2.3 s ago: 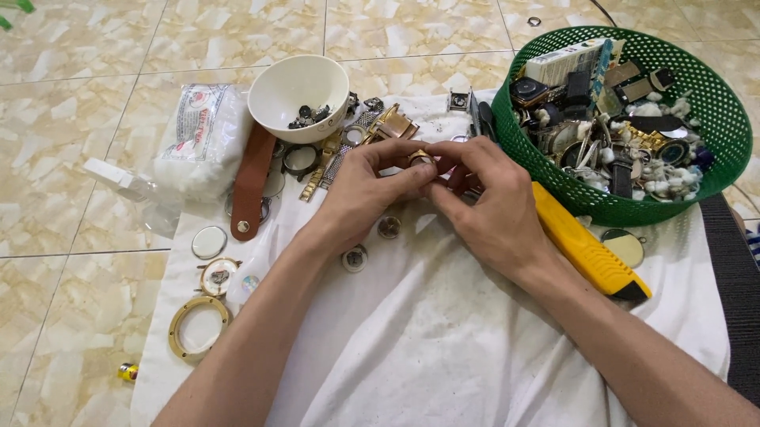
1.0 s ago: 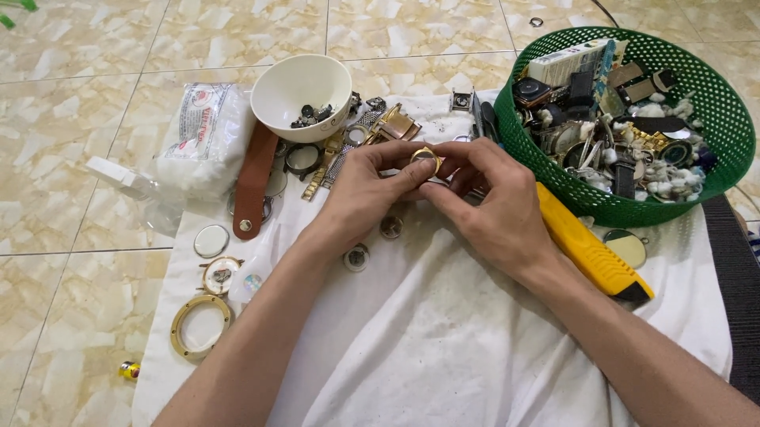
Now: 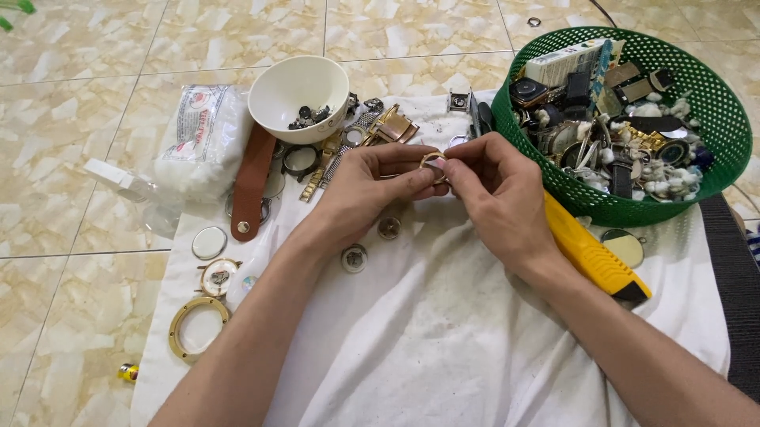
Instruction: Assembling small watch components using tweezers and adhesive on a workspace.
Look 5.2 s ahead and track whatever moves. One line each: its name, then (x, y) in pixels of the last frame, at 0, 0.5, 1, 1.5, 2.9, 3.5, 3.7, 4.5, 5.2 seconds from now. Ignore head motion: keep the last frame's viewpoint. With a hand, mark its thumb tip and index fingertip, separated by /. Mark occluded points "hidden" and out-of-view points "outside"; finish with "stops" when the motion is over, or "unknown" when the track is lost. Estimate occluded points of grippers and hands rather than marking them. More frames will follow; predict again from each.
small gold watch case: (433, 166) (430, 167) (429, 174) (427, 171) (421, 214) (418, 214) (421, 214) (427, 213) (427, 213)
clear round watch crystal: hidden hidden hidden (428, 170) (421, 214) stops
left hand: (433, 177)/(435, 151) (429, 180)/(431, 156) (428, 170)/(432, 157) (423, 165)/(431, 151) (417, 236)/(412, 207) (414, 237)/(412, 208) (417, 238)/(414, 206) (368, 161)/(372, 145) (307, 147)/(297, 141)
right hand: (446, 165)/(445, 156) (443, 168)/(441, 160) (442, 174)/(441, 169) (425, 187)/(429, 152) (430, 222)/(430, 209) (430, 227)/(430, 222) (432, 226)/(430, 207) (438, 193)/(449, 182) (407, 209)/(409, 205)

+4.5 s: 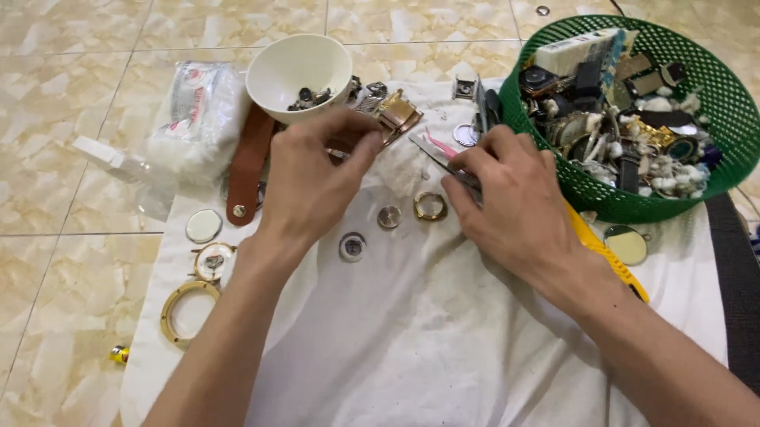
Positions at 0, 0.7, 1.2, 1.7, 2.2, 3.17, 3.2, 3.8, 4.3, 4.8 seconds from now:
small white glue bottle: (246, 265) (246, 265) (246, 265) (246, 265) (246, 265) (246, 265) (246, 265) (246, 265) (325, 209) (406, 151)
pointed white glue cap: hidden hidden hidden hidden hidden hidden hidden (269, 218) (361, 174) (459, 127)
left hand: (375, 144)/(380, 127) (311, 127)/(300, 121) (312, 127)/(302, 117) (316, 126)/(303, 115) (336, 119)/(322, 112) (274, 153)/(248, 132) (270, 151)/(245, 131) (385, 162)/(390, 141) (345, 102)/(353, 94) (432, 174)/(428, 129)
right hand: (446, 181)/(457, 170) (414, 196)/(416, 192) (414, 196)/(414, 190) (413, 197)/(411, 191) (412, 196)/(410, 191) (411, 194)/(411, 192) (411, 194)/(411, 192) (412, 197)/(409, 186) (275, 249)/(273, 236) (433, 139)/(430, 137)

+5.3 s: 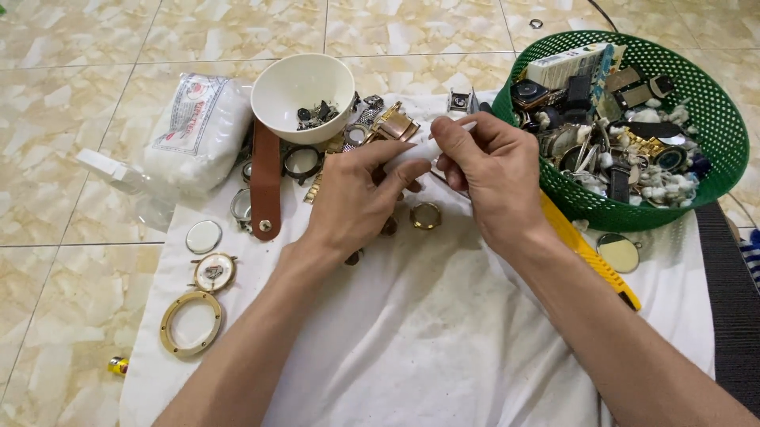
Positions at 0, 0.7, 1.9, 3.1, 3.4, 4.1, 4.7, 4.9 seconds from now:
pointed white glue cap: (458, 132) (440, 116) (431, 124) (442, 106) (430, 112) (419, 113) (417, 118) (414, 120)
left hand: (425, 163)/(424, 162) (418, 159)/(417, 160) (395, 152)/(415, 164) (402, 161)/(419, 153) (402, 161)/(419, 157) (398, 163)/(417, 156) (399, 167)/(414, 165) (402, 175)/(417, 152)
right hand: (438, 119)/(437, 138) (416, 107)/(407, 125) (435, 121)/(400, 100) (460, 93)/(428, 82) (444, 101)/(417, 96) (423, 125)/(399, 102) (414, 127)/(393, 124) (413, 129)/(398, 99)

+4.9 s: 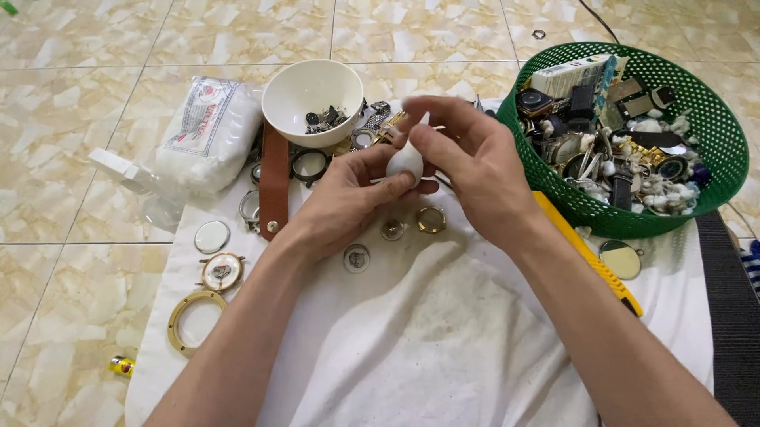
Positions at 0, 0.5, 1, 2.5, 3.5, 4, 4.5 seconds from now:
pointed white glue cap: (420, 127) (417, 126) (442, 118) hidden hidden hidden hidden
pink tweezers: (439, 161) (439, 161) (439, 161) (439, 161) (439, 161) (447, 163) (459, 145)
left hand: (408, 180)/(422, 158) (408, 183)/(409, 158) (405, 182)/(406, 161) (393, 178)/(389, 160) stops
right hand: (419, 136)/(405, 106) (415, 140)/(406, 129) (446, 121)/(444, 104) (440, 158)/(441, 148) (449, 151)/(452, 147) (461, 147)/(458, 150) (473, 149)/(471, 147)

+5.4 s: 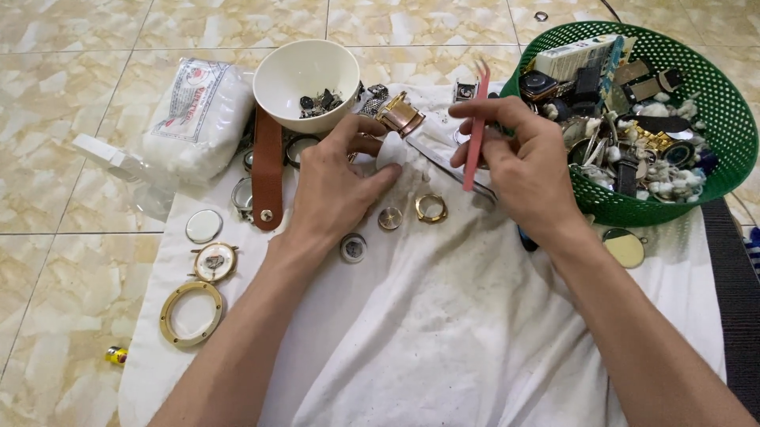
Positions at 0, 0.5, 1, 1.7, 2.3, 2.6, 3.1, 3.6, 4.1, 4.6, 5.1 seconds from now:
small gold watch case: (430, 209) (430, 209) (430, 209) (429, 209) (449, 197) (452, 176) (449, 178) (453, 173) (441, 187) stops
pink tweezers: (476, 130) (494, 123) (494, 124) (487, 126) (487, 124) (488, 125) (482, 136) (498, 135) (489, 138) (497, 115) (467, 110)
left hand: (395, 174)/(385, 134) (371, 165)/(361, 123) (439, 219)/(428, 185) (435, 224)/(442, 202) (447, 213)/(436, 185) (444, 175)/(464, 164) (431, 170)/(456, 174) (427, 199)/(446, 205) (415, 166)/(419, 177) (399, 173)/(382, 145) (396, 166)/(387, 150)
right hand: (491, 137)/(453, 108) (476, 113)/(461, 104) (473, 113)/(456, 106) (468, 115)/(449, 112) (463, 119)/(450, 111) (464, 120)/(451, 111) (459, 177)/(443, 124) (462, 169)/(459, 124) (464, 130)/(454, 119) (459, 123)/(452, 104) (440, 115)/(430, 106)

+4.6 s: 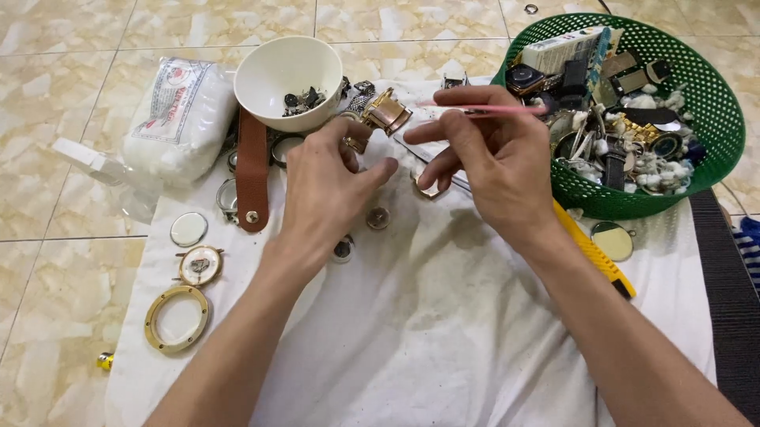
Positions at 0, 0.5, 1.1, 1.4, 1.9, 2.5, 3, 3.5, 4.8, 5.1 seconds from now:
pink tweezers: (486, 109) (456, 104) (469, 105) (469, 107) (473, 115) (469, 120) (465, 127) (458, 132) (501, 160) (496, 172)
left hand: (389, 169)/(371, 141) (385, 163)/(377, 147) (360, 164)/(357, 141) (404, 169)/(373, 126) (396, 166)/(391, 142) (378, 161)/(382, 122) (375, 156)/(380, 120) (372, 147)/(378, 105) (397, 170)/(386, 138) (402, 172)/(391, 152)
right hand: (447, 118)/(441, 99) (428, 110)/(418, 101) (449, 102)/(445, 100) (453, 101)/(457, 106) (445, 111)/(458, 116) (436, 117)/(450, 122) (443, 119)/(455, 129) (439, 125)/(452, 133) (471, 151)/(479, 156) (464, 161)/(472, 166)

